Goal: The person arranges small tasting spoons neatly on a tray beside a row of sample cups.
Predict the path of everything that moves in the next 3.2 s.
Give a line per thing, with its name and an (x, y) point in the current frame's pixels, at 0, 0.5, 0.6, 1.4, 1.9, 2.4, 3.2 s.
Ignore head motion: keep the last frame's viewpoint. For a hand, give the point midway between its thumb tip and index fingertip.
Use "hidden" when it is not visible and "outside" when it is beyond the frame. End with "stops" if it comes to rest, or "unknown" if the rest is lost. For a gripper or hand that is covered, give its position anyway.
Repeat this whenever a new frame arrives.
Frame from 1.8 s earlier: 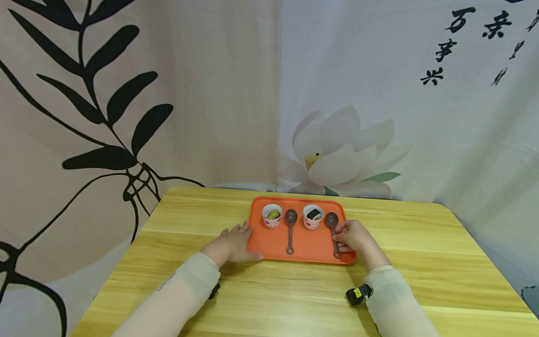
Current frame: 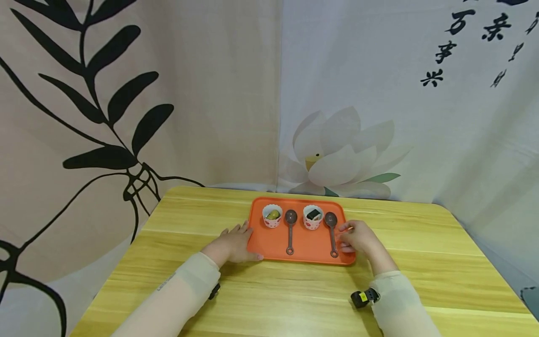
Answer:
right hand: (334, 233) (338, 230) (339, 229) (345, 231) (347, 235) (354, 233) unknown

